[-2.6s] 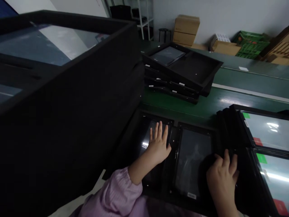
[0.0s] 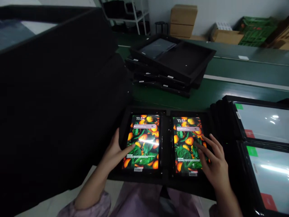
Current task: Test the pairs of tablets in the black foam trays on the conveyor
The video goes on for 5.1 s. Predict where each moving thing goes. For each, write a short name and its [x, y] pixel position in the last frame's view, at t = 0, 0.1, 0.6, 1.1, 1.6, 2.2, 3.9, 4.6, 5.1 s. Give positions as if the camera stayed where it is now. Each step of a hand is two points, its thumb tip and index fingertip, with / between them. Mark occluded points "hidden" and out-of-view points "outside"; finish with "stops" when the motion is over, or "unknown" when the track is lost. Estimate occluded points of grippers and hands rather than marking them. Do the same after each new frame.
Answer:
right hand: [199, 150]/[195, 144] [198, 151]/[193, 148] [202, 149]/[202, 141] [210, 154]/[208, 149] [198, 173]/[192, 174] [199, 168]/[194, 167] [210, 142]/[201, 141] [215, 138]/[204, 142] [203, 145]/[195, 148]

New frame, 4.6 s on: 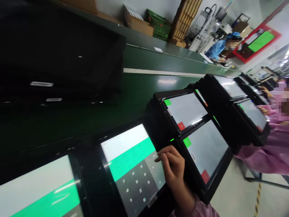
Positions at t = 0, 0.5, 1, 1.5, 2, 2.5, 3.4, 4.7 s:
right hand: [163, 152]/[154, 162] [154, 172]/[146, 181] [149, 156]/[144, 149] [150, 154]/[144, 149] [141, 177]/[133, 179] [155, 150]/[149, 144] [119, 197]/[113, 186] outside

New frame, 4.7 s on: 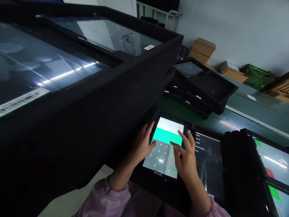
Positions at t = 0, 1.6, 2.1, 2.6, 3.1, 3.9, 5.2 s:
left hand: [152, 140]/[153, 122] [157, 123]/[154, 113] [156, 121]/[151, 112] [154, 122]/[150, 113] [154, 123]/[152, 114] [157, 119]/[155, 114] [154, 126]/[149, 117]
right hand: [174, 146]/[168, 143] [221, 156]/[213, 149] [231, 157]/[220, 151] [210, 157]/[200, 152] [219, 158]/[208, 157] [231, 148]/[216, 145] [219, 159]/[209, 153]

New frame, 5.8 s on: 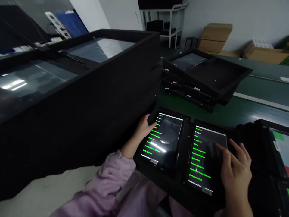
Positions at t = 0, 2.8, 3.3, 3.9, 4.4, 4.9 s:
black foam tray with two tablets: [65, 63] hidden [195, 188] [183, 156] [182, 150] [182, 150]
right hand: [225, 152]/[216, 145] outside/[269, 166] unknown

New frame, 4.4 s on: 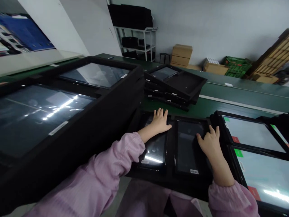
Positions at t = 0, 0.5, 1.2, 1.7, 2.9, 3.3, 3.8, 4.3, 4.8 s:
left hand: [170, 126]/[166, 110] [167, 120]/[167, 116] [134, 131]/[129, 123] unknown
right hand: [196, 133]/[198, 135] [197, 130]/[201, 129] [204, 146]/[202, 143] [200, 147]/[198, 147] [203, 166]/[196, 164] [203, 166]/[197, 163] [200, 165]/[194, 162] [188, 169]/[182, 169] [193, 162]/[188, 163]

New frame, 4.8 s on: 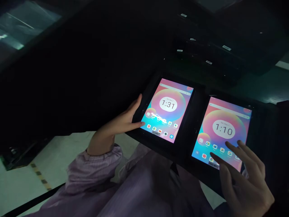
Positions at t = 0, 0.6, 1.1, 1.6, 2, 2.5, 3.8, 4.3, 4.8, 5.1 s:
left hand: [144, 121]/[141, 95] [145, 120]/[141, 95] [148, 115]/[141, 94] [154, 95]/[146, 85] [151, 94]/[141, 85] [152, 96]/[142, 87] [152, 96]/[144, 86] [152, 101]/[147, 88] stops
right hand: [218, 160]/[211, 158] [213, 155]/[207, 153] [215, 155]/[208, 153] [247, 138]/[237, 135] [246, 136]/[237, 133] [232, 138]/[221, 136] [250, 133]/[240, 132] [208, 128]/[201, 128] [180, 109]/[177, 111] [179, 109]/[176, 108]

